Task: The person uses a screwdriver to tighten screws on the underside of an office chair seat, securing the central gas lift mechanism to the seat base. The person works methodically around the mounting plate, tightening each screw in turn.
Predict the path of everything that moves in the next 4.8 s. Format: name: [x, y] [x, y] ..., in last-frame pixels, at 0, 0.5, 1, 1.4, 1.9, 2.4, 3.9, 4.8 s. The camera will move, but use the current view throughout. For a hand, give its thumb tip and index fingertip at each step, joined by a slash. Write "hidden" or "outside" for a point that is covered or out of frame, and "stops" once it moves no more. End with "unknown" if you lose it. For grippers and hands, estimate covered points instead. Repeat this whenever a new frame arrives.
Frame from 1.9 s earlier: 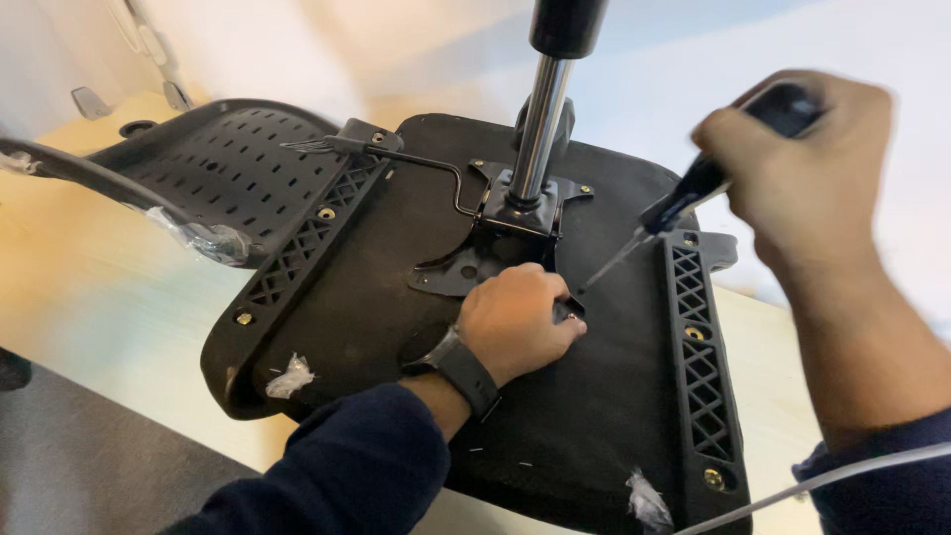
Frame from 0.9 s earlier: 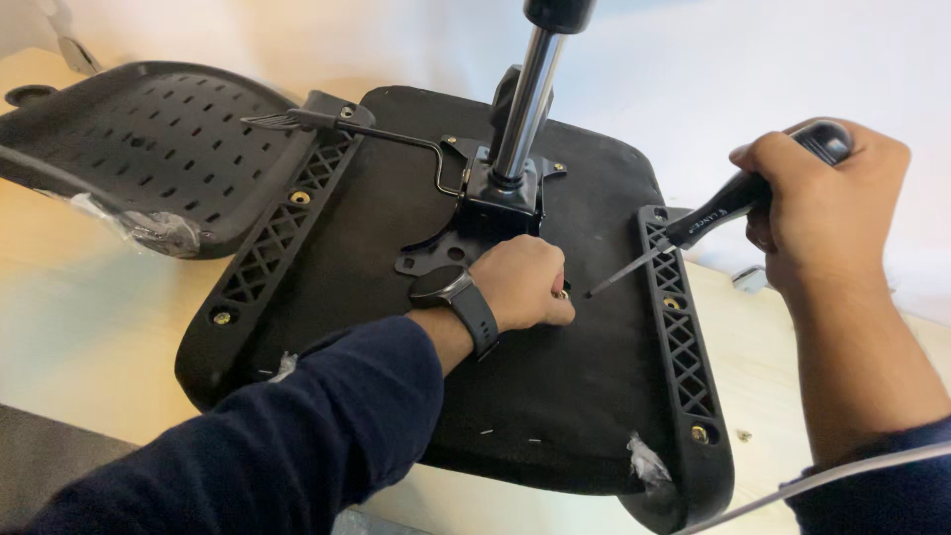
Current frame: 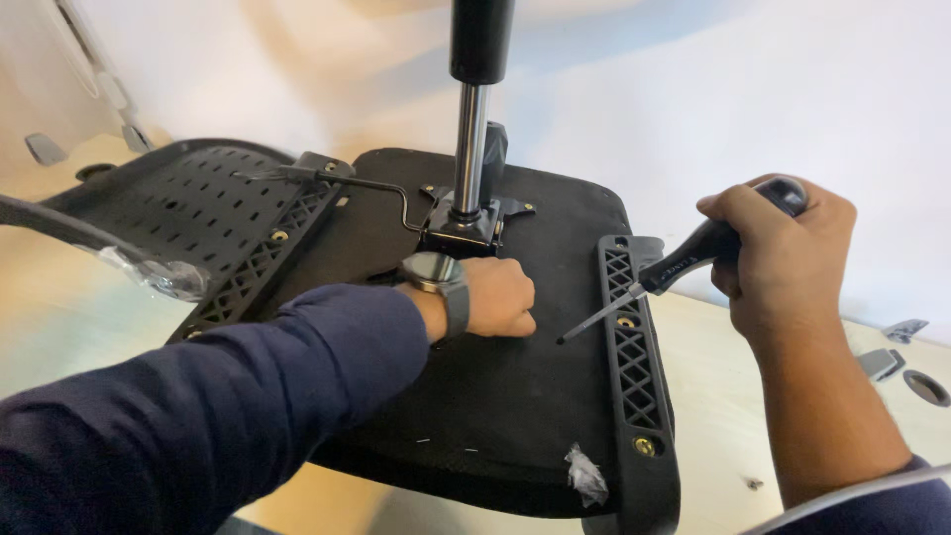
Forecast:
black-handled screwdriver: [682, 260] [647, 296] [622, 319] [626, 323] [631, 323] [631, 329] [633, 332] [581, 216]
left hand: [524, 320]/[503, 317] [524, 308]/[501, 312] [528, 320]/[508, 325] [527, 320]/[513, 323] [527, 333]/[497, 327] [527, 317]/[503, 322] [330, 128]/[487, 158] [521, 339]/[511, 321]
right hand: [716, 202]/[719, 216] [701, 256]/[698, 267] [671, 276]/[668, 294] [678, 278]/[680, 300] [688, 285]/[688, 307] [690, 284]/[682, 302] [706, 293]/[703, 316] [592, 159]/[598, 168]

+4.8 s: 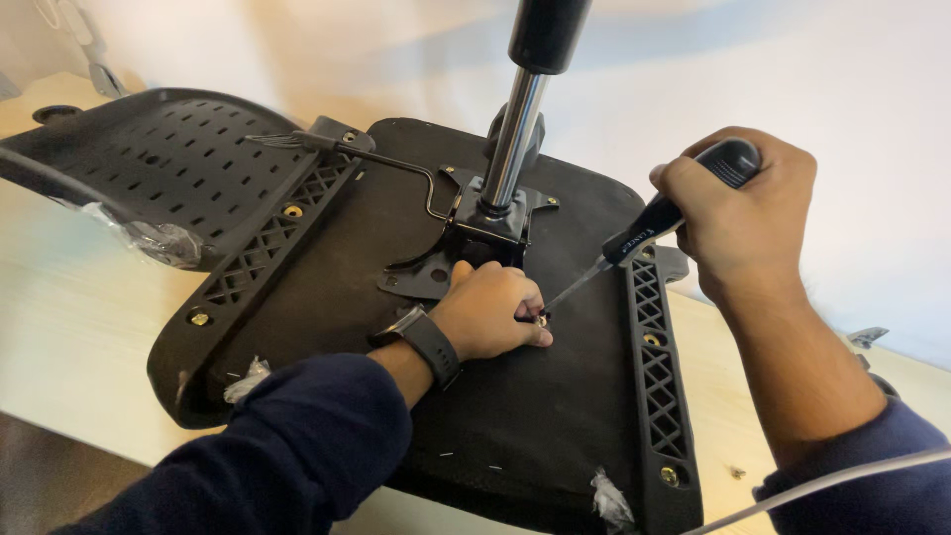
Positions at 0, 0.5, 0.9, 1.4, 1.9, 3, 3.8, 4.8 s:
black-handled screwdriver: [646, 227] [620, 231] [618, 224] [599, 220] [613, 221] [625, 242] [635, 250] [664, 236]
left hand: [549, 345]/[537, 324] [551, 343]/[536, 324] [553, 340]/[537, 325] [551, 340]/[537, 326] [549, 339]/[536, 324] [534, 344]/[523, 323] [535, 347]/[524, 327] [513, 335]/[496, 320]
right hand: [668, 168]/[673, 178] [624, 178]/[642, 184] [623, 172]/[638, 177] [585, 174]/[633, 189] [618, 130]/[672, 178] [638, 199]/[684, 182] [636, 197]/[670, 231] [743, 206]/[722, 227]

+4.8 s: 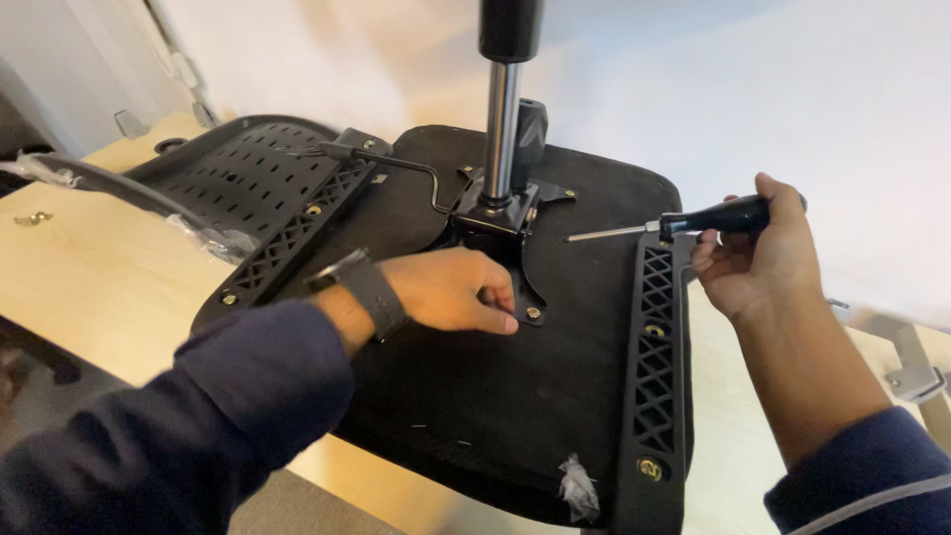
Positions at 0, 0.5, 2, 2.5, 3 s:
black-handled screwdriver: [687, 223] [677, 200] [612, 119] [609, 117] [623, 119]
left hand: [514, 328]/[504, 315] [467, 213]/[446, 203] [494, 179]/[486, 187] [494, 174]/[485, 183] [491, 178]/[489, 170]
right hand: [772, 183]/[749, 208] [764, 168]/[736, 191] [626, 66]/[632, 91] [612, 67]/[625, 87] [633, 56]/[671, 73]

